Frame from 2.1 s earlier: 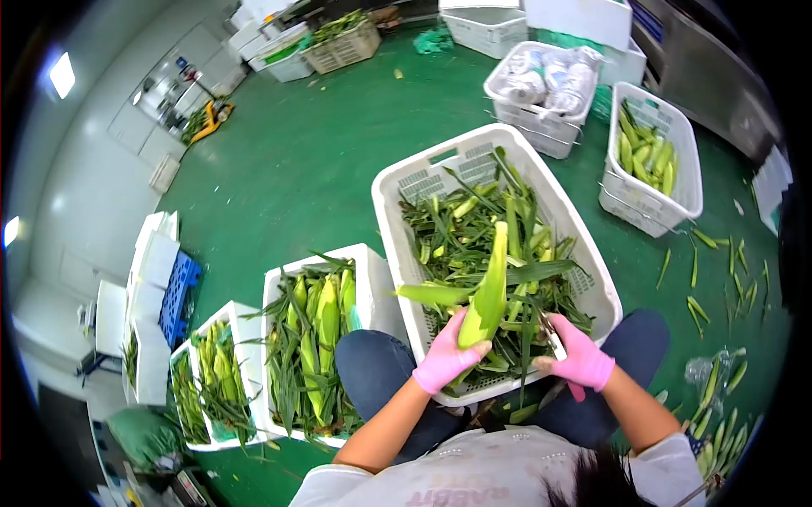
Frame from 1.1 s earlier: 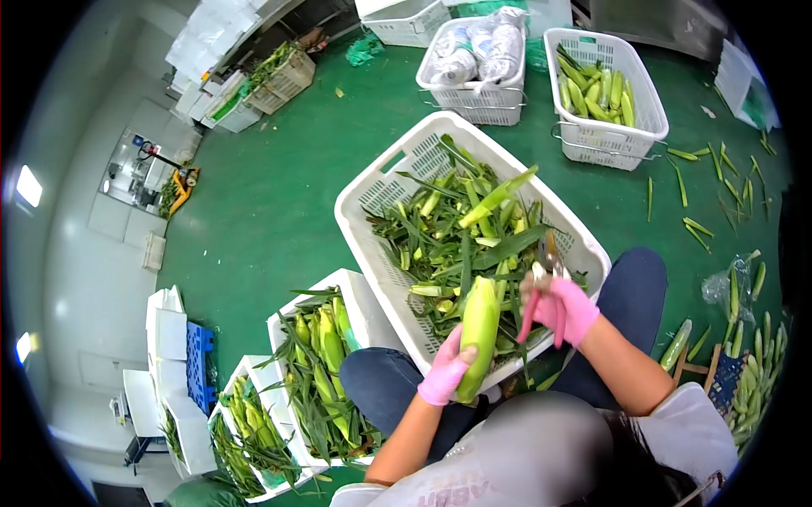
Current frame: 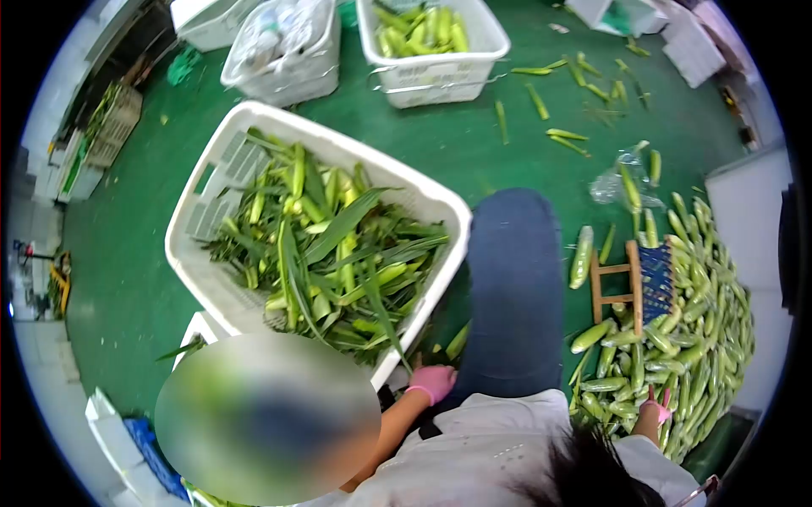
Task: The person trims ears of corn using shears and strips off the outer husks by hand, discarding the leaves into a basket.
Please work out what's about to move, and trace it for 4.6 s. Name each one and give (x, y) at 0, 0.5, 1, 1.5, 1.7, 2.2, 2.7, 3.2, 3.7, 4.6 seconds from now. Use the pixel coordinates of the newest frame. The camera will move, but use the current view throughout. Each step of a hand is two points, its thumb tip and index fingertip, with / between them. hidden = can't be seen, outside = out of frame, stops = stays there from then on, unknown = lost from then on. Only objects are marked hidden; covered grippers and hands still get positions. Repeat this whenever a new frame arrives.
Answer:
pink-handled shears: (658, 399) (647, 147) (398, 236) (452, 353) (424, 352) (371, 341) (355, 281) (374, 277) (367, 263) (353, 281)
ear of corn: hidden hidden (262, 460) (262, 460) (245, 447) outside (292, 331) (300, 349) (280, 341) (261, 341)
left hand: (454, 372)/(446, 376) (483, 361)/(480, 361) (476, 311)/(474, 308) (304, 500)/(299, 495) (269, 464)/(274, 462) outside/(243, 499) (335, 351)/(276, 338) (340, 383)/(287, 347) (285, 362)/(293, 312) (247, 367)/(252, 345)
right hand: (670, 409)/(667, 386) (652, 136)/(640, 136) (397, 261)/(375, 230) (459, 384)/(426, 370) (442, 382)/(415, 367) (398, 376)/(362, 359) (368, 319)/(324, 259) (389, 310)/(374, 301) (381, 302)/(373, 298) (362, 307)/(346, 297)

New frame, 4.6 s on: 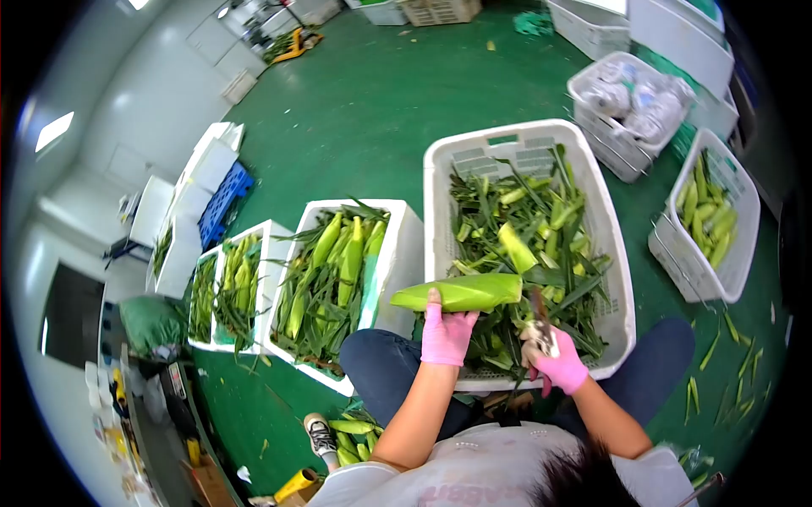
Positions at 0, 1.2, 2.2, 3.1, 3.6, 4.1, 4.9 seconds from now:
pink-handled shears: (543, 336) (504, 354) (521, 370) (555, 294) (556, 284) (569, 278) (533, 340)
ear of corn: (459, 294) (452, 359) hidden hidden hidden hidden hidden
ear of corn: (351, 259) (351, 259) (349, 257) (499, 287) (500, 297) (446, 303) (442, 311)
left hand: (433, 295)/(444, 283) (449, 362)/(461, 333) (338, 278)/(337, 274) (489, 336)/(475, 295) (501, 341)/(484, 297) (437, 328)/(467, 303) (476, 319)/(472, 293)
right hand: (530, 353)/(529, 337) (494, 376)/(492, 363) (516, 403)/(503, 373) (551, 314)/(550, 270) (534, 305)/(539, 286) (566, 295)/(573, 269) (513, 362)/(516, 350)

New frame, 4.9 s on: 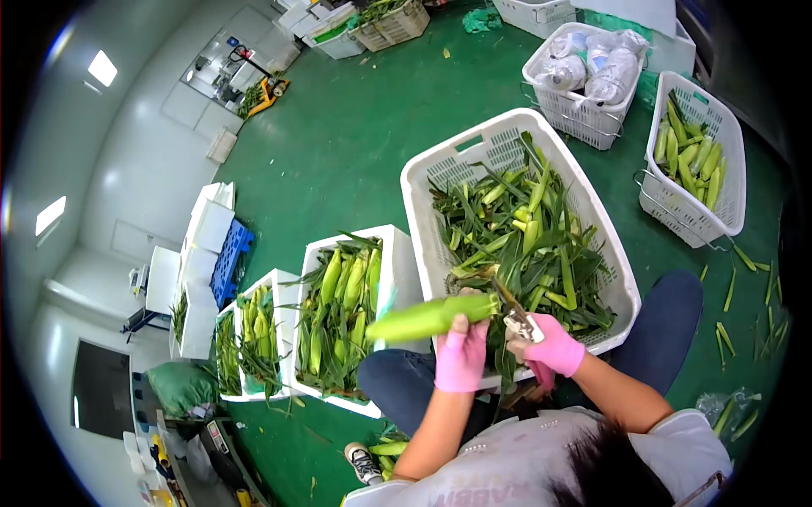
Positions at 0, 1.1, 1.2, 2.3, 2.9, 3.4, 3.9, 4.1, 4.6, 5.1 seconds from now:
pink-handled shears: (525, 327) (504, 350) (490, 355) (474, 265) (540, 318) (503, 301) (549, 314) (556, 312) (564, 341) (542, 344)
ear of corn: (434, 318) (443, 367) (433, 382) hidden hidden hidden hidden hidden hidden hidden
ear of corn: hidden hidden hidden (314, 346) (315, 363) (455, 316) (489, 308) (495, 334) (488, 356) (484, 319)
ear of corn with brown silk: hidden hidden hidden hidden (310, 388) (397, 331) stops
left hand: (461, 318)/(455, 295) (446, 416)/(485, 381) (439, 427)/(478, 395) (321, 344)/(315, 354) (309, 371)/(314, 358) (434, 352)/(464, 355) (497, 327)/(477, 289) (500, 348)/(494, 298) (481, 380)/(495, 331) (494, 335)/(496, 307)
right hand: (510, 352)/(512, 339) (497, 368)/(488, 337) (486, 374)/(476, 349) (484, 250)/(471, 257) (541, 318)/(532, 320) (484, 326)/(482, 295) (533, 348)/(538, 293) (546, 340)/(545, 288) (567, 372)/(550, 351) (531, 376)/(521, 341)

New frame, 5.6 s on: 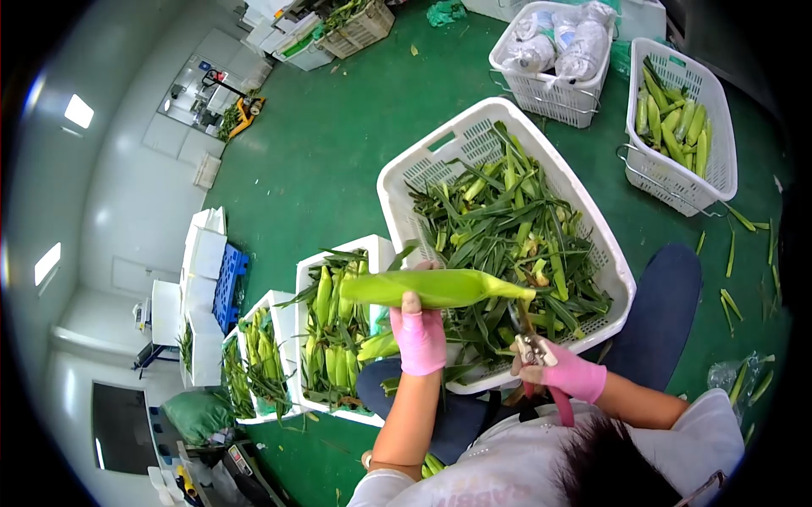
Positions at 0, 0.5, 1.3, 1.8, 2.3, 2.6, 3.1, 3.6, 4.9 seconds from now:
pink-handled shears: (534, 350) (524, 313) (530, 280) (508, 325) (537, 382) (554, 351) (468, 349) (510, 340) (547, 265)
ear of corn: (425, 289) (443, 309) (444, 379) (464, 356) (479, 365) (487, 366) (400, 446) (411, 489) hidden
ear of corn with brown silk: (379, 346) (379, 346) (379, 346) (379, 346) (379, 346) (379, 346) (379, 346) (379, 346) (520, 322)
left hand: (413, 295)/(409, 267) (401, 317)/(431, 292) (410, 351)/(457, 338) (492, 370)/(458, 333) (456, 366)/(489, 335) (451, 361)/(504, 340) (419, 455)/(395, 438) (408, 494)/(405, 496) (535, 329)/(513, 311)
right hand: (521, 374)/(512, 350) (510, 334)/(518, 295) (536, 260)/(529, 263) (489, 360)/(487, 346) (504, 398)/(503, 378) (526, 384)/(526, 356) (466, 369)/(457, 349) (507, 345)/(502, 345) (532, 290)/(535, 266)

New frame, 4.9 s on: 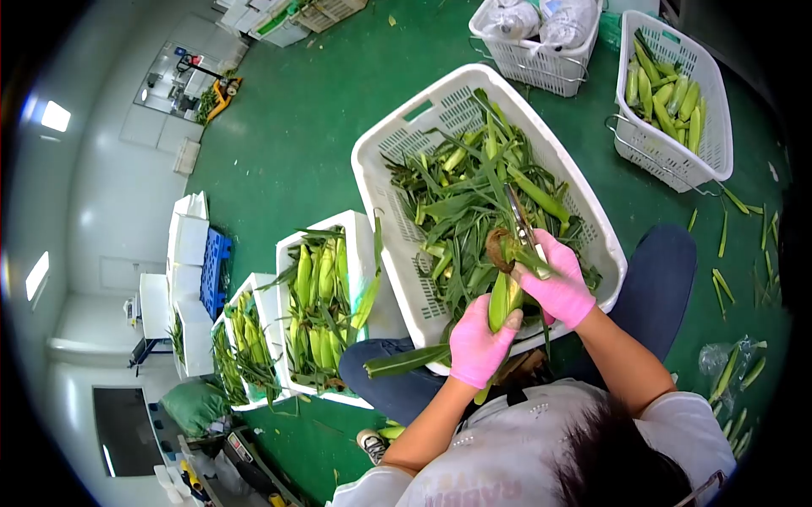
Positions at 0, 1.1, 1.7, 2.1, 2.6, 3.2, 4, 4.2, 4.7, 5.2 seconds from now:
pink-handled shears: (532, 243) (522, 280) (534, 279) hidden (510, 308) (513, 336) (507, 287) (514, 287) (545, 293) (537, 330)
ear of corn with brown silk: (504, 302) (494, 344) (499, 337) (678, 33) hidden hidden hidden hidden hidden hidden
ear of corn: hidden hidden hidden hidden (310, 347) (307, 344) (399, 269) (455, 286) (458, 316) (483, 341)
ear of corn: hidden hidden hidden hidden hidden (324, 350) (341, 330) (370, 324) stops
left hand: (519, 312)/(495, 292) (425, 331)/(451, 314) (410, 350)/(433, 324) (367, 354)/(379, 339) (315, 360)/(312, 359) (313, 356)/(303, 361) (401, 319)/(365, 288) (449, 333)/(417, 298) (437, 349)/(456, 320) (460, 350)/(480, 306)
right hand: (516, 271)/(518, 244) (509, 298)/(492, 282) (533, 287)/(498, 290) (728, 92)/(718, 74) (514, 309)/(503, 308) (512, 345)/(504, 339) (495, 326)/(497, 259) (504, 321)/(502, 255) (540, 313)/(532, 311) (536, 365)/(522, 322)

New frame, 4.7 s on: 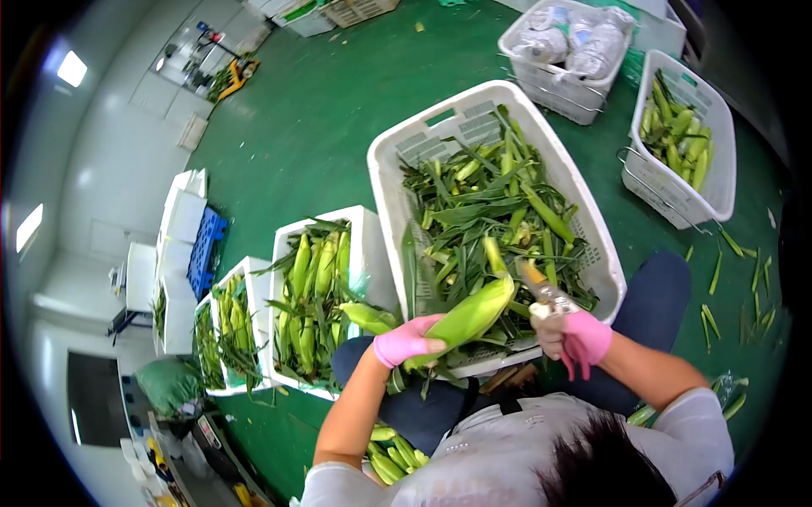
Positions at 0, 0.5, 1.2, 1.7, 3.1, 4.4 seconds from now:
pink-handled shears: (553, 304) (545, 338) (561, 323) (523, 318) (509, 372) (541, 304)
ear of corn: (467, 319) (494, 343) (476, 312) (469, 310) hidden hidden
ear of corn: (370, 318) (370, 318) (370, 318) (370, 318) (370, 318) (477, 334)
left hand: (445, 349)/(462, 323) (471, 351)/(494, 310) (449, 297)/(486, 277) (480, 345)/(465, 303) outside (479, 354)/(472, 302)
right hand: (547, 322)/(540, 321) (541, 372)/(530, 329) (551, 347)/(542, 316) (514, 354)/(512, 300) (517, 403)/(496, 385) (530, 338)/(525, 291)

